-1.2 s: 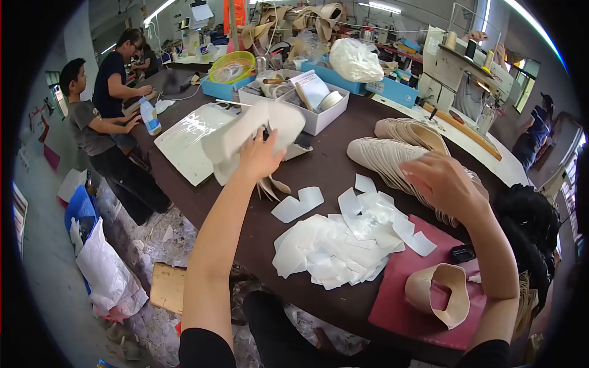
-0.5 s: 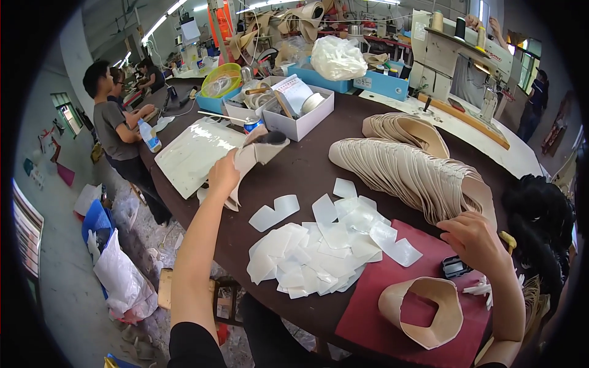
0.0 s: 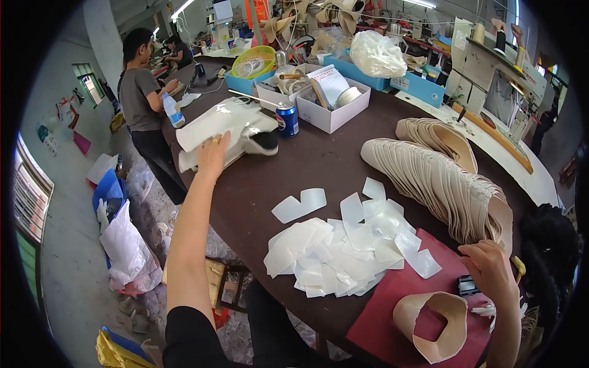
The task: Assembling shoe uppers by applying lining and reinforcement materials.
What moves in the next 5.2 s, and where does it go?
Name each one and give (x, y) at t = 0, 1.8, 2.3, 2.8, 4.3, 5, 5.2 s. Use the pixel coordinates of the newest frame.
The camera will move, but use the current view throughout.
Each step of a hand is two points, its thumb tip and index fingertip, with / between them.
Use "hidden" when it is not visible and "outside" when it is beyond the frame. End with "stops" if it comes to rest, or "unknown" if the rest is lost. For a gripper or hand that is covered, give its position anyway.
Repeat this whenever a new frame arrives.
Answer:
bundle of beige leather sheets: (216, 147) (200, 129) (215, 151) (239, 151) stops
left hand: (219, 150)/(227, 132) (192, 96)/(194, 95) (227, 151)/(226, 134) (241, 161)/(246, 142) (420, 345)/(430, 343) (415, 351)/(424, 346) (421, 349)/(428, 342)

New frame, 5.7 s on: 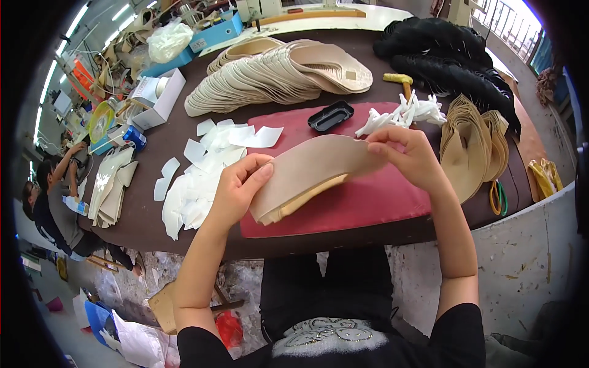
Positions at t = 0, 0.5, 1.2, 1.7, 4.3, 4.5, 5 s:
beige shoe upper with tan lining: (313, 173) (311, 182) (312, 163) (304, 172) (247, 205) (248, 203) (127, 202)
left hand: (276, 170)/(275, 174) (266, 166)/(269, 180) (282, 245)/(284, 235) (276, 239)/(278, 227) (227, 270)/(231, 243) (208, 276)/(221, 251) (125, 224)/(122, 219)
right hand: (370, 156)/(364, 139) (343, 161)/(343, 154) (331, 233)/(320, 223) (316, 227)/(312, 221) (252, 284)/(259, 284) (243, 300)/(250, 299) (278, 233)/(274, 228)

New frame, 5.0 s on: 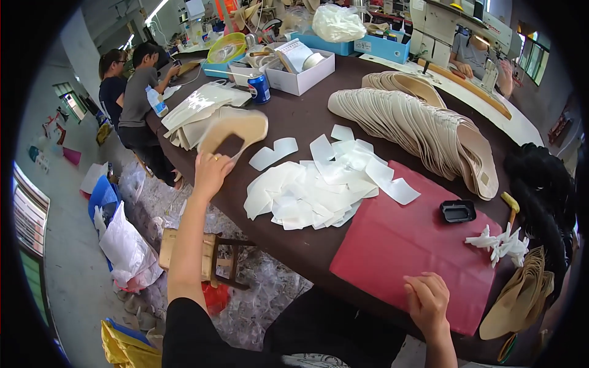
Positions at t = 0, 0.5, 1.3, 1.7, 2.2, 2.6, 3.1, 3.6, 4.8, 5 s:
small black plastic tray: (457, 212) (457, 212) (467, 201) (420, 174) (299, 83) (302, 60) (308, 62) stops
cream unlined shoe upper: (471, 161) (471, 161) (471, 161) (471, 161) (471, 161) (471, 161) (471, 161) (476, 152) (392, 266) (394, 259)
white heel reinforcement sheet: (392, 182) (392, 182) (392, 182) (392, 182) (392, 182) (392, 182) (392, 182) (392, 182) (386, 175) (375, 168)
left hand: (225, 161)/(224, 153) (382, 172)/(395, 158) (465, 209)/(468, 185) (421, 183)/(415, 159) (303, 78)/(293, 81) (305, 65)/(295, 59) (364, 87)/(363, 70) (466, 159)/(483, 146) (342, 267)/(370, 249) (344, 272)/(382, 239)
right hand: (405, 286)/(406, 281) (489, 177)/(493, 158) (486, 178)/(485, 169) (486, 172)/(484, 167) (411, 242)/(408, 229) (408, 229)/(405, 216) (422, 229)/(421, 216) (488, 164)/(487, 157) (389, 172)/(392, 164) (384, 168)/(391, 165)

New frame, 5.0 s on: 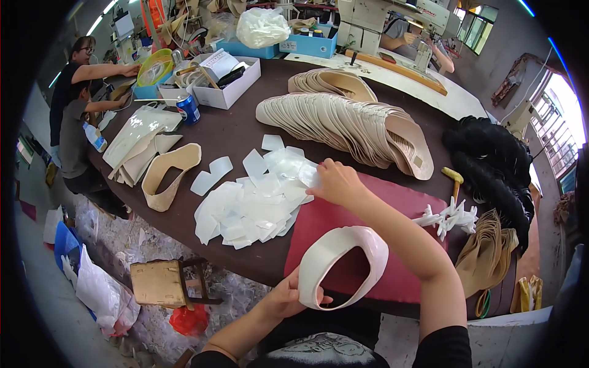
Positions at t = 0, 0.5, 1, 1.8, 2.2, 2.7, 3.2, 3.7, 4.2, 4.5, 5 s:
cream unlined shoe upper: (342, 265) (355, 208) (384, 179) (383, 182) (390, 196) (383, 214) (371, 223) (372, 226) (388, 187) (387, 192) (387, 200)
white heel reinforcement sheet: (312, 177) (422, 127) (419, 192) (411, 190) (417, 223) (376, 216) (364, 228) (375, 227) (421, 261) (427, 206) (404, 211)
left hand: (294, 299)/(322, 261) (365, 240)/(368, 191) (410, 216)/(420, 197) (419, 212)/(423, 202) (429, 231)/(426, 227) (420, 223)/(417, 223) (399, 230)/(397, 226) (387, 233)/(391, 230) (397, 184)/(405, 183) (409, 221)/(413, 190) (406, 226)/(418, 202)
right hand: (318, 182)/(325, 177) (449, 147)/(433, 149) (439, 225)/(454, 196) (434, 220)/(445, 201) (455, 216)/(456, 206) (442, 213)/(439, 209) (428, 220)/(423, 223) (417, 234)/(425, 217) (437, 289)/(458, 283) (442, 226)/(454, 204) (431, 218)/(448, 198)

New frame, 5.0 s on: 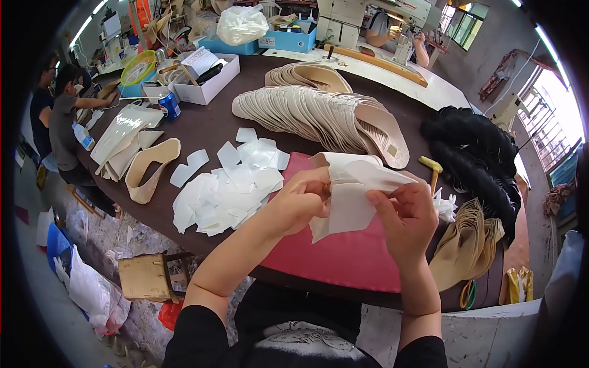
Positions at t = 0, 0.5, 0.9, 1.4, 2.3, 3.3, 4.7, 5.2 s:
cream unlined shoe upper: (341, 184) (345, 199) (338, 206) (338, 205) (296, 199) (334, 225) (338, 302) (337, 304)
white heel reinforcement sheet: (361, 195) (364, 208) (359, 211) (337, 210) (302, 212) (330, 234) (327, 315) (329, 309)
left hand: (339, 202)/(355, 179) (358, 205)/(350, 212) (361, 210)/(357, 212) (334, 201)/(336, 196) (307, 196)/(306, 184) (333, 215)/(330, 215) (349, 268)/(348, 278) (339, 309)/(333, 300)
right hand: (371, 196)/(388, 174) (386, 188)/(392, 167) (374, 189)/(374, 177) (367, 203)/(364, 202) (330, 208)/(330, 203) (357, 217)/(357, 233) (352, 310)/(359, 311) (370, 282)/(359, 276)

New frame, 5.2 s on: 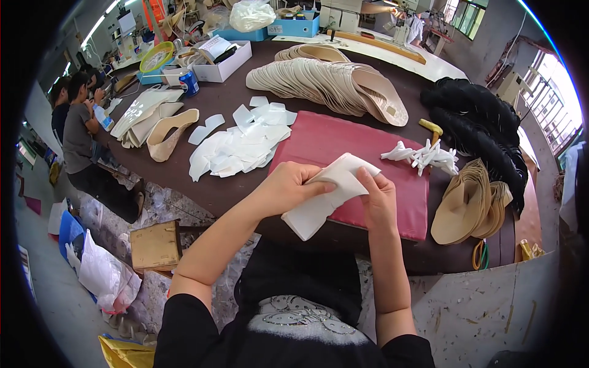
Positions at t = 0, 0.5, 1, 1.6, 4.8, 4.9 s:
cream unlined shoe upper: (331, 193) (349, 166) (359, 148) (308, 178) (361, 149) (362, 149)
white heel reinforcement sheet: (324, 199) (342, 169) (352, 150) hidden (345, 167) (345, 168)
left hand: (330, 186)/(327, 187) (349, 151)/(350, 155) (324, 158)/(343, 142) (334, 157)/(341, 157) (340, 156)/(353, 151) (340, 156)/(354, 151)
right hand: (361, 171)/(351, 172) (377, 160)/(370, 160) (382, 148)/(377, 146) (357, 172)/(353, 172) (362, 162)/(365, 150) (361, 162)/(364, 150)

